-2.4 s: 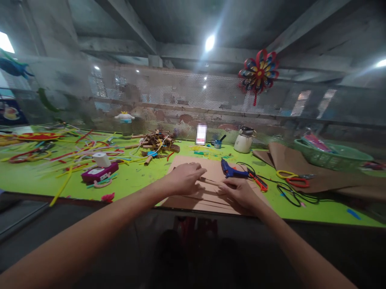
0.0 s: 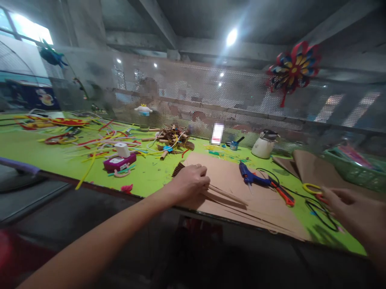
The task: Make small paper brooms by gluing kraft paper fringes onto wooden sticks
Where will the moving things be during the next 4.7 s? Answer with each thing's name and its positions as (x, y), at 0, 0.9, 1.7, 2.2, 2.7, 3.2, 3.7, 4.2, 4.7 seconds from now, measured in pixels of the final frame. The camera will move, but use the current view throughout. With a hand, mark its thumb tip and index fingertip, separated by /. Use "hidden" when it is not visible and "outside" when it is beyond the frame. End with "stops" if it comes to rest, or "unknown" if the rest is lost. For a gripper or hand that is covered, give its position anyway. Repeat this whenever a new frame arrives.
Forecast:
small kraft paper broom: (212, 188) (209, 171) (214, 174) (217, 169) (216, 159) (213, 161) (213, 161) (213, 160) (210, 160)
left hand: (207, 186)/(204, 187) (202, 171)/(203, 172) (206, 176)/(204, 175) (207, 167)/(211, 160) (226, 160)/(226, 166) (214, 157)/(218, 159) (215, 158)/(219, 161) (215, 157)/(219, 159) (212, 157)/(216, 159)
right hand: (313, 189)/(319, 196) (224, 183)/(226, 191) unknown

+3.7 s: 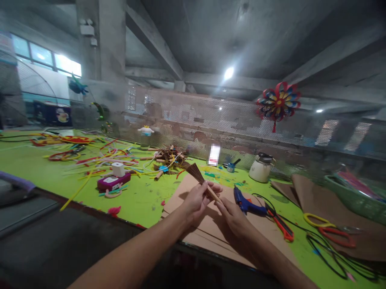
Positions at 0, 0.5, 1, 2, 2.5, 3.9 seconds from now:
small kraft paper broom: (206, 185) (206, 184) (203, 184) (200, 182) (202, 179) (215, 192)
left hand: (208, 182)/(211, 185) (208, 181)/(212, 183) (205, 181)/(209, 184) (199, 177)/(204, 179) (202, 175)/(203, 175) (210, 197)/(207, 196)
right hand: (217, 202)/(213, 206) (218, 202)/(216, 207) (218, 203)/(216, 210) (237, 211)/(237, 219) (300, 213)/(305, 218) (231, 202)/(228, 200)

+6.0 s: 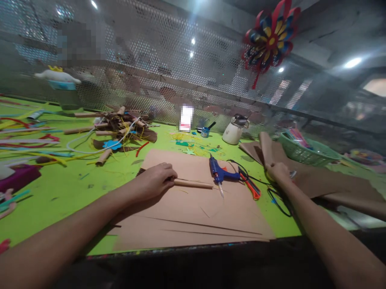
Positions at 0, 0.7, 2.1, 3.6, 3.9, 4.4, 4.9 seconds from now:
small kraft paper broom: (180, 182) (177, 181) (180, 176) (189, 202) (191, 202) (190, 209) (192, 216)
small kraft paper strip: (211, 206) hidden (194, 199) (196, 186) (196, 186) (197, 188) (199, 196)
left hand: (176, 181)/(177, 183) (176, 180)/(176, 182) (177, 180)/(180, 179) (189, 202)/(189, 205) (193, 207)/(191, 204) (196, 210)/(189, 212) (197, 219)/(190, 223)

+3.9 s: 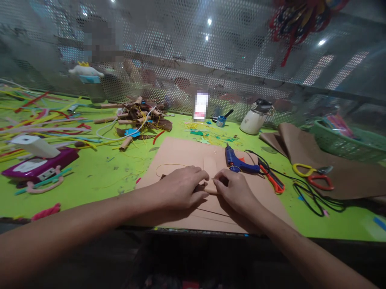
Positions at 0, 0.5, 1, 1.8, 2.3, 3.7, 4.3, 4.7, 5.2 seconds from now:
small kraft paper broom: (204, 188) (203, 193) (205, 200) (205, 201) (206, 203) (206, 195) (207, 195) (207, 194) (206, 191)
small kraft paper strip: (210, 173) (211, 174) (213, 183) (212, 183) (211, 183) (212, 179) stops
left hand: (206, 192)/(204, 189) (209, 195)/(202, 197) (210, 204)/(203, 206) (209, 205)/(206, 207) (219, 202)/(206, 205) (209, 199)/(203, 203) (209, 195)/(203, 201) (212, 192)/(204, 196) (212, 188)/(203, 197)
right hand: (217, 180)/(216, 184) (220, 193)/(214, 194) (220, 204)/(219, 208) (222, 206)/(218, 206) (219, 204)/(219, 207) (228, 200)/(219, 198) (227, 194)/(222, 196) (228, 199)/(223, 200) (227, 197)/(222, 199)

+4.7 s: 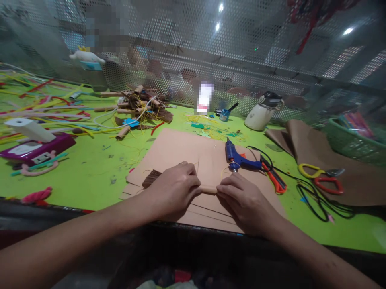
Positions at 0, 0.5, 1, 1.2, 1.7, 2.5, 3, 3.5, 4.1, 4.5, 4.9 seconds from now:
small kraft paper broom: (200, 189) (199, 186) (198, 181) (199, 181) (199, 179) (201, 172) (201, 170) (203, 169) (204, 165) (201, 162) (174, 186)
small kraft paper strip: (207, 172) (207, 173) (207, 171) (207, 170) (206, 169) (208, 163) (208, 162) (208, 162) (209, 161) (204, 173) (194, 204)
left hand: (205, 187)/(197, 191) (205, 184)/(196, 192) (201, 183)/(197, 186) (202, 182)/(196, 186) (202, 179)/(197, 181) (204, 173)/(196, 178) (205, 170)/(199, 172) (204, 168)/(197, 172) (202, 167)/(199, 168) (202, 172)/(206, 166) (197, 240)/(204, 223)
right hand: (222, 196)/(216, 196) (220, 194)/(215, 196) (218, 188)/(220, 197) (219, 189)/(217, 192) (215, 188)/(213, 192) (216, 173)/(214, 177) (215, 174)/(213, 178) (216, 173)/(215, 179) (214, 170)/(217, 175) (219, 179)/(219, 184) (209, 224)/(207, 229)

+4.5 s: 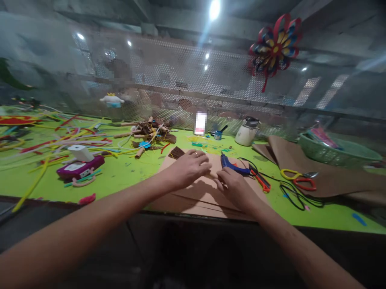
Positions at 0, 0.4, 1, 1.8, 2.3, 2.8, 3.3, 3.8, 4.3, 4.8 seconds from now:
small kraft paper broom: (204, 168) (190, 177) (192, 187) (189, 191) (196, 197) (197, 198) (199, 210) (199, 214) (206, 225) (205, 264)
small kraft paper strip: (207, 176) (203, 187) (207, 197) (205, 200) (206, 211) (207, 211) (206, 225) (207, 230) (208, 231) (204, 253)
left hand: (205, 174)/(208, 170) (207, 198)/(210, 197) (209, 200)/(208, 200) (199, 209)/(205, 205) (201, 210)/(203, 204) (205, 212)/(208, 207) (206, 226)/(207, 214) (210, 231)/(209, 217) (218, 240)/(218, 225) (219, 269)/(218, 259)
right hand: (218, 180)/(218, 184) (213, 201)/(212, 206) (215, 217)/(209, 211) (215, 225)/(211, 219) (214, 230)/(212, 219) (218, 232)/(216, 222) (214, 252)/(214, 234) (218, 257)/(214, 241) (214, 254)/(204, 230) outside/(204, 270)

